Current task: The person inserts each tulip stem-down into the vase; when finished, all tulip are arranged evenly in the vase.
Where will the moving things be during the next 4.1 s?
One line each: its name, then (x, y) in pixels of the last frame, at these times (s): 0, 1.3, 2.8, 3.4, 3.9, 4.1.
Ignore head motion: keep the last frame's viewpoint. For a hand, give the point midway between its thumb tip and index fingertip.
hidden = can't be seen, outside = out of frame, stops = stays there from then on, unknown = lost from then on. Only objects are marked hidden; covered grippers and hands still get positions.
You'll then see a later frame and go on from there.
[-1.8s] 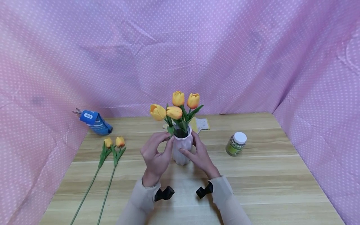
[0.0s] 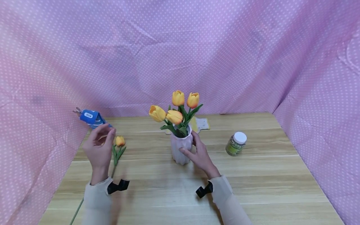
left hand: (107, 128) (107, 160) (111, 170) (113, 168) (115, 166) (117, 165)

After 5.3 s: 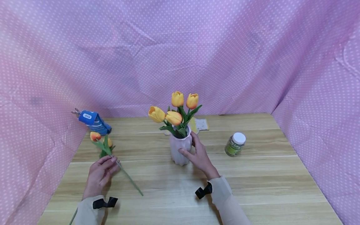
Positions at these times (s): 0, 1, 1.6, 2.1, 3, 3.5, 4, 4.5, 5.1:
yellow-orange artificial tulip: (110, 155) (110, 154) (107, 150) (106, 146) (110, 132) (114, 127) (116, 124) (114, 124) (129, 125)
left hand: (110, 159) (110, 157) (107, 153) (107, 147) (112, 134) (119, 128) (123, 124) (126, 124) (142, 126)

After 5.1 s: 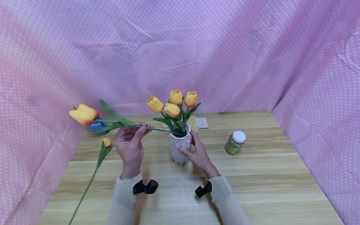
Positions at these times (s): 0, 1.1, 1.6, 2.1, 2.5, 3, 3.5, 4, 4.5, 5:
yellow-orange artificial tulip: (127, 124) (151, 125) (160, 125) (166, 127) stops
left hand: (140, 126) (165, 131) (158, 131) (142, 128) (111, 128) (88, 134) (80, 145) (83, 155) (91, 163) (93, 168)

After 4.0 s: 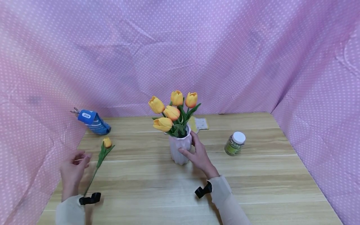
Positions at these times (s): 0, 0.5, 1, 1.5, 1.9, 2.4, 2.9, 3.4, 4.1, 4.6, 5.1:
yellow-orange artificial tulip: (99, 164) (99, 164) (100, 164) (101, 164) (99, 166) (102, 168) (100, 163) (99, 163) (89, 158) (85, 158) hidden
left hand: (84, 155) (91, 163) (94, 169) (94, 170) (94, 173) (98, 175) (103, 165) (99, 159) (95, 153) (91, 152) (92, 150)

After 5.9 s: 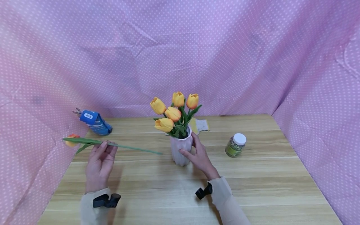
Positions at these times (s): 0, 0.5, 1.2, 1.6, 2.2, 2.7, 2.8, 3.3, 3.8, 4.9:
yellow-orange artificial tulip: (103, 143) (106, 139) (113, 133) (117, 131) (119, 131) (121, 132) (126, 133) (135, 133) (143, 132) (154, 134)
left hand: (100, 144) (103, 139) (111, 133) (117, 131) (123, 130) (133, 131) (137, 132) (149, 131) (157, 131) (154, 140)

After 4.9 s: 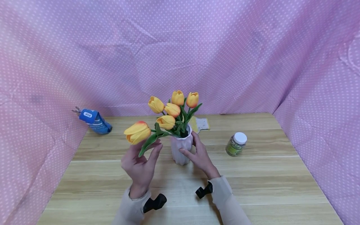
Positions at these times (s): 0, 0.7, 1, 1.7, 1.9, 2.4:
yellow-orange artificial tulip: (153, 134) (158, 133) (168, 130) (180, 132) (182, 127) (182, 126)
left hand: (153, 140) (151, 144) (162, 144) (179, 145) (181, 144) (177, 143)

